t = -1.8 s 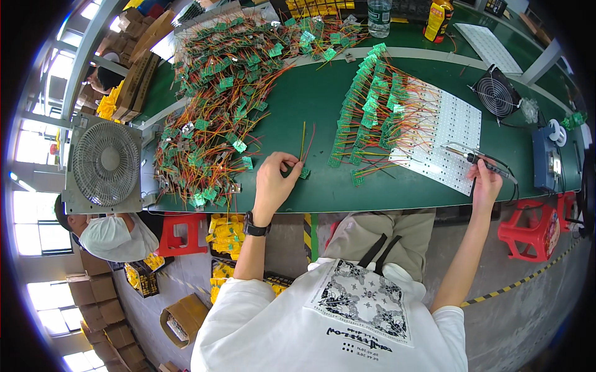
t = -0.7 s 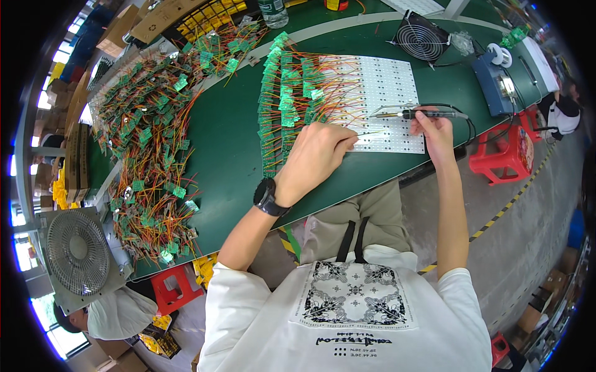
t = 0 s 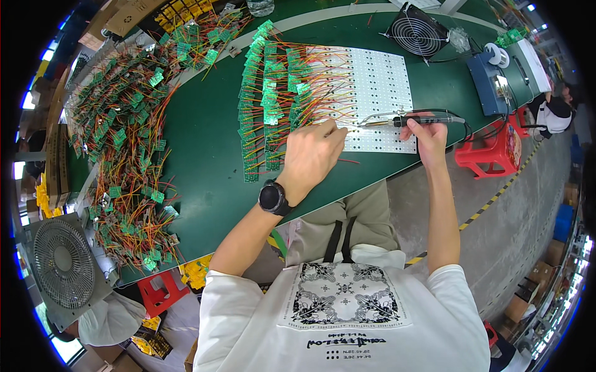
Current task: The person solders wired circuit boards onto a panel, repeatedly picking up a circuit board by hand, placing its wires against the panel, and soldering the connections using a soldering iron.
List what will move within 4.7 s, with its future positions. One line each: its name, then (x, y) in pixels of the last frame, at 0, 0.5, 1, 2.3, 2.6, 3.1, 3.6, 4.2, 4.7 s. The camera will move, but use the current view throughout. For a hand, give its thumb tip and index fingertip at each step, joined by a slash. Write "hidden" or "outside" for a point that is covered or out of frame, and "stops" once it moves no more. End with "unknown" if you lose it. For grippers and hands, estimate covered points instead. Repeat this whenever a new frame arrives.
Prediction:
small green wired circuit board: (170, 212) (170, 212) (170, 212) (170, 212) (170, 212) (170, 212) (170, 212) (171, 209) (207, 213)
left hand: (340, 139)/(342, 134) (340, 139)/(342, 133) (340, 138)/(342, 133) (348, 136)/(344, 133) (348, 134)/(343, 133) (349, 135)/(344, 133) (337, 128)/(329, 120) (180, 208)/(173, 204) (200, 211)/(190, 220)

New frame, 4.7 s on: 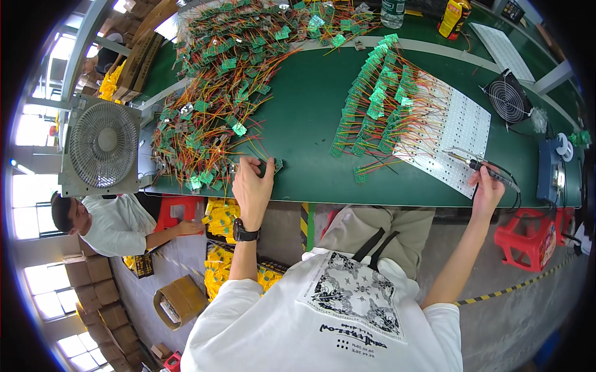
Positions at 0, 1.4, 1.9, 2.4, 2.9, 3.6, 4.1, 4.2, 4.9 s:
soldering iron: (480, 166) (477, 171) (472, 176) stops
left hand: (271, 160)/(257, 163) (428, 153)/(429, 151) (419, 162)/(419, 159) (418, 161)/(418, 158) (417, 161)/(418, 157) (421, 160)/(423, 155) (422, 175)/(408, 172) (422, 175)/(411, 171) (418, 166)/(418, 161)
right hand: (483, 168)/(482, 160) (481, 174)/(481, 166) (476, 178)/(477, 170) stops

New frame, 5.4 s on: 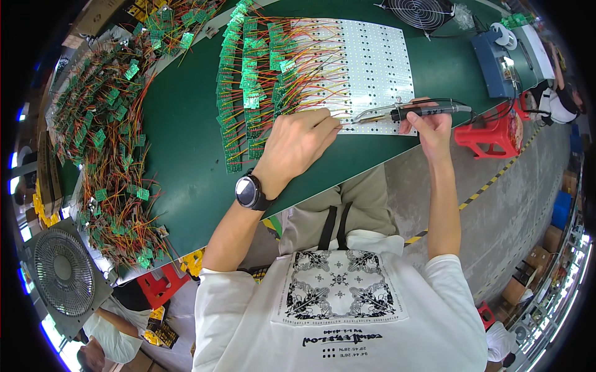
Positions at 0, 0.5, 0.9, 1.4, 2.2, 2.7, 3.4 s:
soldering iron: (403, 113) (403, 113) (404, 113) (412, 103) (416, 94) (417, 94) (422, 97)
small green wired circuit board: (143, 193) (143, 193) (143, 193) (143, 193) (143, 193) (146, 190) (182, 208)
left hand: (335, 131)/(333, 126) (334, 130)/(332, 125) (336, 130)/(332, 125) (335, 133)/(337, 115) (226, 176)/(222, 170) (148, 188)/(136, 181) (163, 197)/(166, 190)
right hand: (410, 114)/(408, 105) (409, 114)/(407, 105) (410, 113)/(408, 104) (416, 105)/(413, 96) (424, 95)/(419, 86) (423, 94)/(418, 86) (427, 98)/(422, 90)

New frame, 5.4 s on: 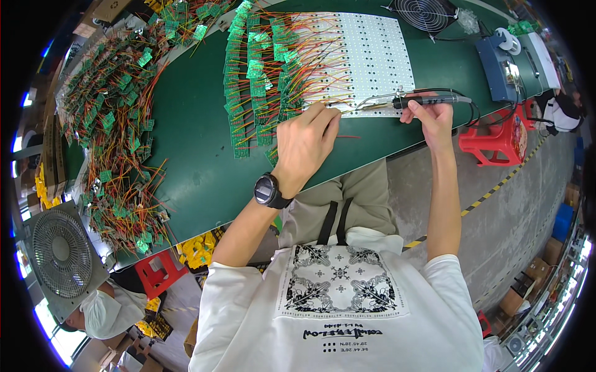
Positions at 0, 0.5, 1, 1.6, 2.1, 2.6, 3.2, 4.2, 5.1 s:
soldering iron: (405, 102) (408, 100) (407, 101) (407, 101) (405, 105) (403, 105) (418, 88) (422, 48) (423, 51)
white LED panel: (354, 64) (354, 64) (354, 64) (354, 64) (354, 64) (354, 64) (354, 64) (344, 87) (349, 84)
small green wired circuit board: hidden (273, 155) (273, 154) (272, 152) (272, 152) (272, 152) (247, 172) stops
right hand: (410, 103)/(409, 95) (415, 101)/(412, 93) (414, 101)/(411, 93) (414, 102)/(410, 94) (412, 105)/(408, 97) (410, 104)/(407, 96) (423, 91)/(421, 83) (427, 49)/(425, 47) (422, 50)/(420, 48)

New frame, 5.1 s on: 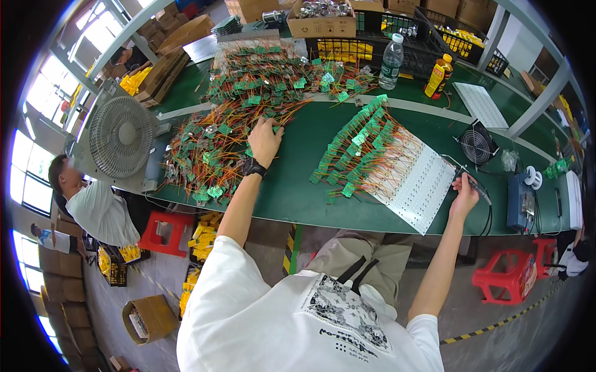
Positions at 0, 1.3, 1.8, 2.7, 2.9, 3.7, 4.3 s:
left hand: (281, 128)/(275, 124) (429, 134)/(429, 135) (425, 150)/(425, 148) (425, 148)/(425, 147) (425, 148)/(424, 147) (425, 148)/(425, 147) (431, 143)/(431, 142)

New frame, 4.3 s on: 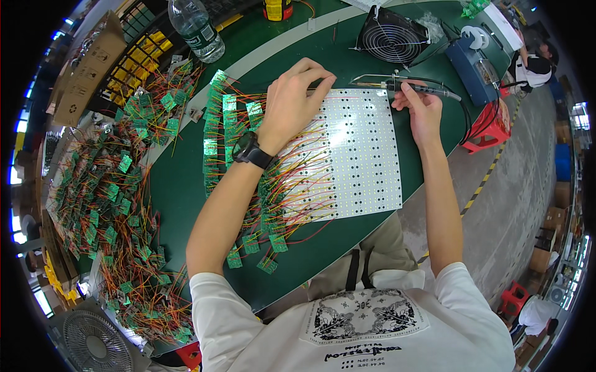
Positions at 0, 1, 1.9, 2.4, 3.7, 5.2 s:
left hand: (332, 82)/(329, 79) (329, 96)/(327, 92) (329, 95)/(325, 91) unknown

